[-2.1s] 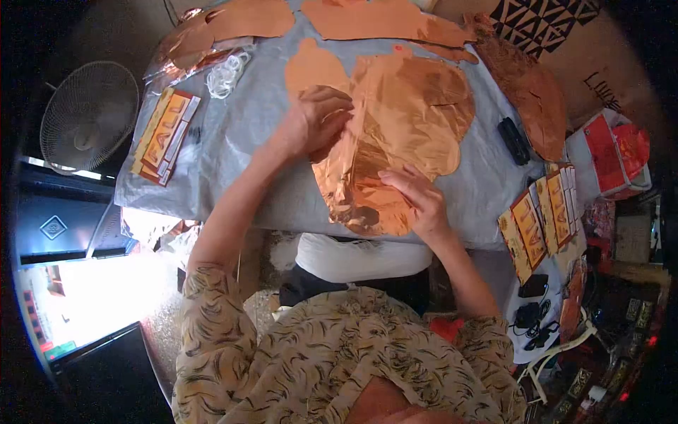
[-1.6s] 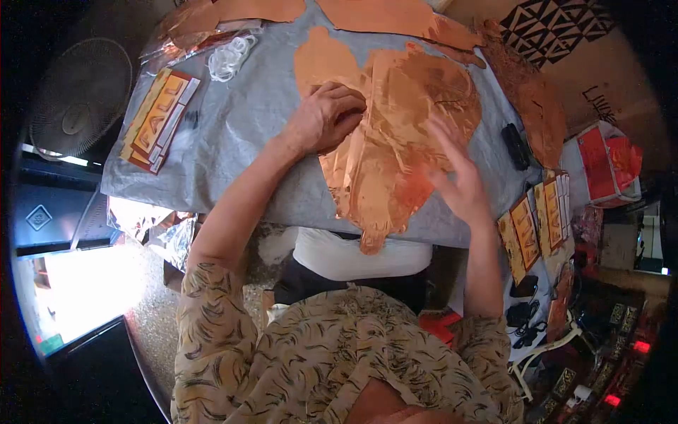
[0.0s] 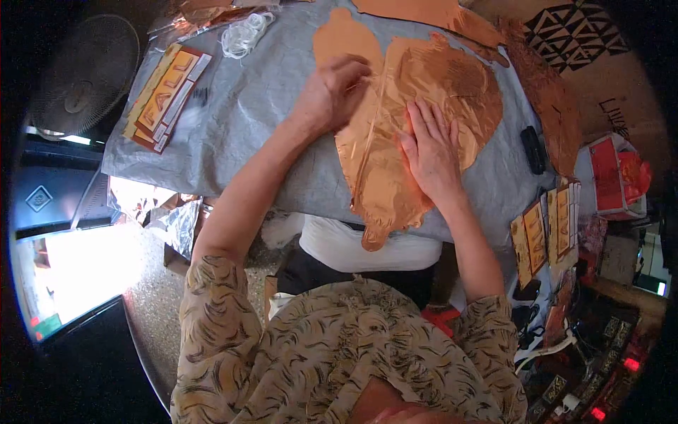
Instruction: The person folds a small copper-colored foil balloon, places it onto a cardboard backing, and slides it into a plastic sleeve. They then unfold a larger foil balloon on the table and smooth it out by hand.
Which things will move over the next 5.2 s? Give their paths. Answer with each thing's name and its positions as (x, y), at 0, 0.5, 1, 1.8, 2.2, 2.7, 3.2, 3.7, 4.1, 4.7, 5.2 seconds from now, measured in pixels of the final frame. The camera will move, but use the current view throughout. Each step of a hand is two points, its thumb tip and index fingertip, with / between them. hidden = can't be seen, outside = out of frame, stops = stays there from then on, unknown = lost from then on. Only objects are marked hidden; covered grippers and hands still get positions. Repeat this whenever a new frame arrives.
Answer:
large copper foil balloon: (406, 125) (407, 125) (430, 129) (426, 128) (423, 130) (417, 131) (412, 130) (411, 130) (418, 134) (417, 137) (425, 137)
left hand: (374, 91)/(372, 84) (358, 101)/(330, 90) (406, 83)/(401, 64) (395, 102)/(409, 84) (395, 102)/(411, 83) (397, 115)/(412, 85) (401, 131)/(412, 87) (398, 139)/(413, 85) (397, 137)/(415, 87) (398, 137)/(414, 83) (379, 215)/(394, 151)

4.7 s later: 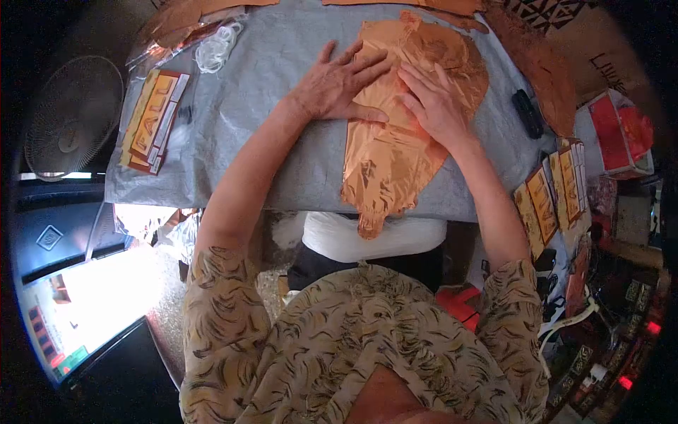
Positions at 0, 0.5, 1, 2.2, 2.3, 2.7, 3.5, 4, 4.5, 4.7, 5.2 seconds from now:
left hand: (381, 121)/(388, 63) (370, 202)/(375, 135) (395, 88)/(384, 46) (410, 75)/(411, 50) (416, 76)/(410, 46) (409, 73)/(414, 48) (409, 76)/(415, 54) (406, 73)/(415, 52) (409, 72)/(418, 59) stops
right hand: (402, 94)/(402, 69) (403, 96)/(403, 70) (403, 95)/(407, 71) (402, 97)/(403, 79) (410, 94)/(409, 79) (467, 56)/(479, 64) (449, 11)/(457, 21) (449, 85)/(448, 63) (433, 88)/(434, 63) stops

